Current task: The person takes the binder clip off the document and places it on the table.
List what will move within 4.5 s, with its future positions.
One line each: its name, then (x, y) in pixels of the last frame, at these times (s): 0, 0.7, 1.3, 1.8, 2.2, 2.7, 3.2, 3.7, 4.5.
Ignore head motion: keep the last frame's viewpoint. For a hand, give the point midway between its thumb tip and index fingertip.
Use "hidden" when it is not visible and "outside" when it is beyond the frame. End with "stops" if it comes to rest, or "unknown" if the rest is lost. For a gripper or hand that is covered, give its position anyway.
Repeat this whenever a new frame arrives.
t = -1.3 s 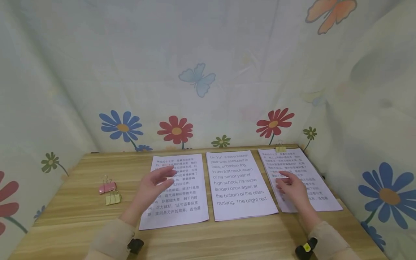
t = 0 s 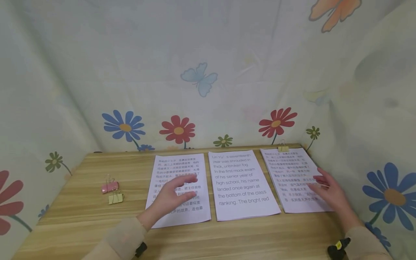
left hand: (194, 183) (199, 191) (204, 193) (209, 194) (211, 195) (220, 194) (224, 192) (227, 191) (231, 186)
right hand: (306, 174) (312, 178) (312, 181) (314, 184) (314, 184) (315, 185) (316, 185) (318, 183) (322, 178)

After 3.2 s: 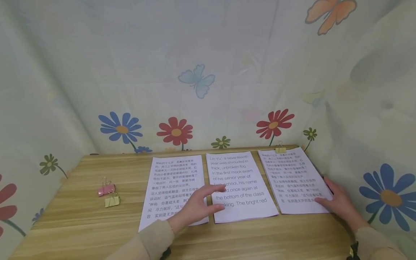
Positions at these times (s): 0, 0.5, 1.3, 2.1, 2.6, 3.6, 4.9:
white document with Chinese text: (295, 179) (295, 179) (298, 177) (302, 168) (306, 156) (297, 145) (253, 166)
yellow binder clip: (280, 150) (280, 150) (279, 148) (288, 133) (298, 118) (294, 102) (242, 118)
left hand: (222, 194) (225, 192) (229, 187) (239, 177) (244, 168) (241, 131) (227, 121)
right hand: (314, 186) (316, 184) (320, 179) (327, 173) (332, 166) (325, 159) (281, 173)

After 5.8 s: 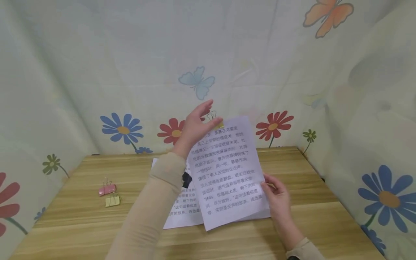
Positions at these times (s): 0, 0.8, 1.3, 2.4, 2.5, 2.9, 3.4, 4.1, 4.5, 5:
white document with Chinese text: (229, 172) (227, 172) (226, 171) (234, 165) (239, 163) (245, 158) (246, 158) (246, 159) (249, 159) (251, 160)
yellow binder clip: (216, 125) (215, 123) (215, 123) (198, 119) (198, 122) (191, 136) (170, 157) (126, 179) (104, 191) (72, 211)
left hand: (214, 110) (211, 112) (211, 113) (192, 109) (191, 113) (186, 128) (164, 149) (120, 169) (99, 184) (69, 196)
right hand: (256, 178) (254, 177) (254, 177) (263, 174) (265, 173) (270, 172) (270, 172) (270, 172) (273, 172) (275, 173)

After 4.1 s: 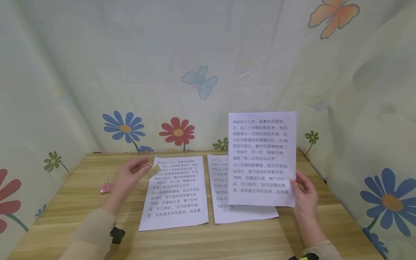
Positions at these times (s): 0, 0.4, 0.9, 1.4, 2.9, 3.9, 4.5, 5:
white document with Chinese text: (262, 159) (265, 160) (267, 160) (267, 160) (270, 160) (295, 172) (298, 176) (298, 179)
yellow binder clip: (154, 170) (136, 179) (110, 193) (94, 204) stops
left hand: (148, 162) (130, 173) (106, 182) (94, 190) (91, 186) (100, 177) (117, 179) (130, 180)
right hand: (286, 174) (288, 174) (290, 175) (290, 174) (293, 173) (318, 178) (323, 180) (322, 182)

